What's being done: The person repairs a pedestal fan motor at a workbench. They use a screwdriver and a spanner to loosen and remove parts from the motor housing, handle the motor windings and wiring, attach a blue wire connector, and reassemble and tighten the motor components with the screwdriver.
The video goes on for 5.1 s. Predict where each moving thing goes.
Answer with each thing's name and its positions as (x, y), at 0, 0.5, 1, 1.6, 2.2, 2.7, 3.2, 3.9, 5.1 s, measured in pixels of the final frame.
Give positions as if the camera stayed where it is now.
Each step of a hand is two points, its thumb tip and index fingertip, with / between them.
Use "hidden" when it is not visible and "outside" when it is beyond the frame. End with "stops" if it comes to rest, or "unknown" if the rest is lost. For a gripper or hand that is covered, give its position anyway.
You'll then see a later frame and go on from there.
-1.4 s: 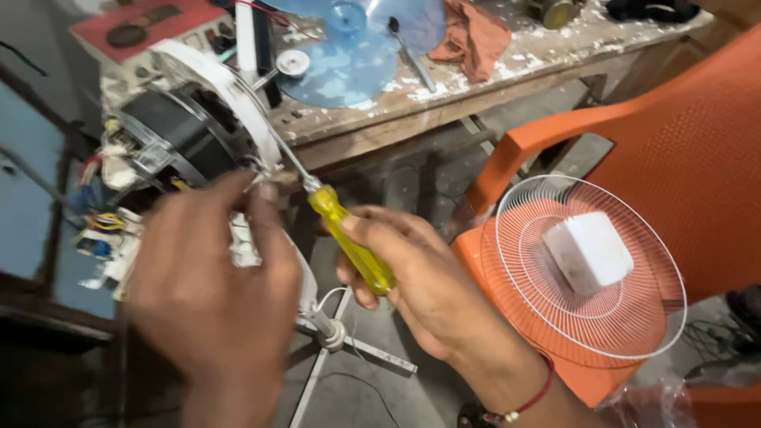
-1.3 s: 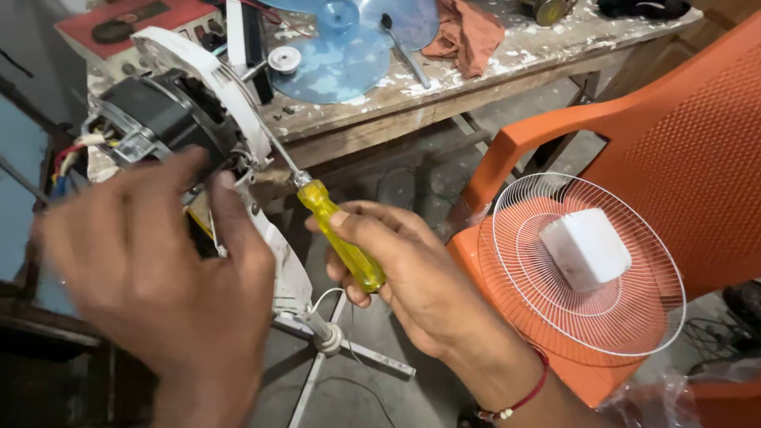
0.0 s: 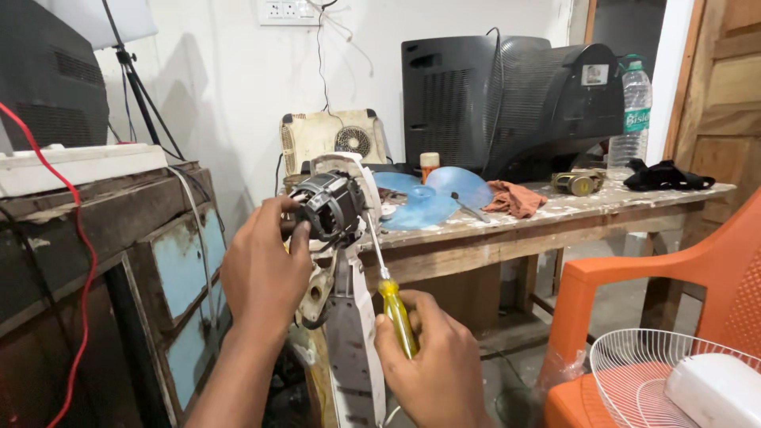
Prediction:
yellow-handled screwdriver: (389, 289) (383, 269) (388, 265) (415, 292) (409, 287) (412, 292) (405, 286) (400, 276) (408, 259)
left hand: (303, 225)/(291, 206) (322, 217)/(302, 205) (326, 219)/(305, 213) (340, 218)/(316, 211) (343, 217)/(318, 207) (342, 216)/(318, 211) (340, 215)/(316, 210) (345, 216)/(316, 216) (362, 213)/(318, 215)
right hand: (381, 317)/(397, 292) (377, 301)/(393, 280) (389, 292)/(403, 271) (424, 319)/(427, 283) (415, 317)/(421, 278) (420, 319)/(425, 281) (411, 314)/(416, 276) (402, 304)/(413, 269) (421, 257)/(389, 263)

